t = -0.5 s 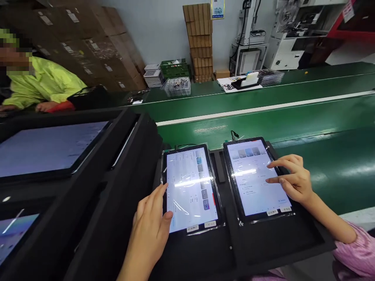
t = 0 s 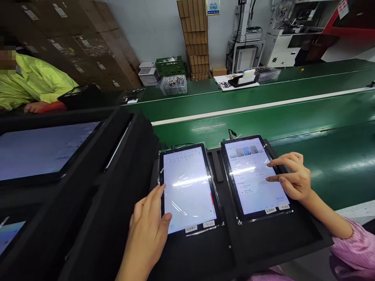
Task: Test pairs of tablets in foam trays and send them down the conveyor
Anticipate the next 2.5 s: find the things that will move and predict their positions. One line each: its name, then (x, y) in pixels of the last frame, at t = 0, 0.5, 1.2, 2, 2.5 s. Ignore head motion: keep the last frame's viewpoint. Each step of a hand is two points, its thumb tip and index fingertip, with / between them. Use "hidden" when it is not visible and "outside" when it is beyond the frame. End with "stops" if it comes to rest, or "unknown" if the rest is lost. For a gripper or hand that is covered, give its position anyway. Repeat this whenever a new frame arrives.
left hand: (165, 211)/(164, 185) (184, 214)/(180, 189) (170, 206)/(163, 186) (170, 208)/(165, 186) (171, 203)/(168, 184)
right hand: (279, 174)/(266, 181) (280, 173)/(266, 181) (287, 174)/(265, 177) (275, 175)/(257, 168) (273, 203)/(252, 195)

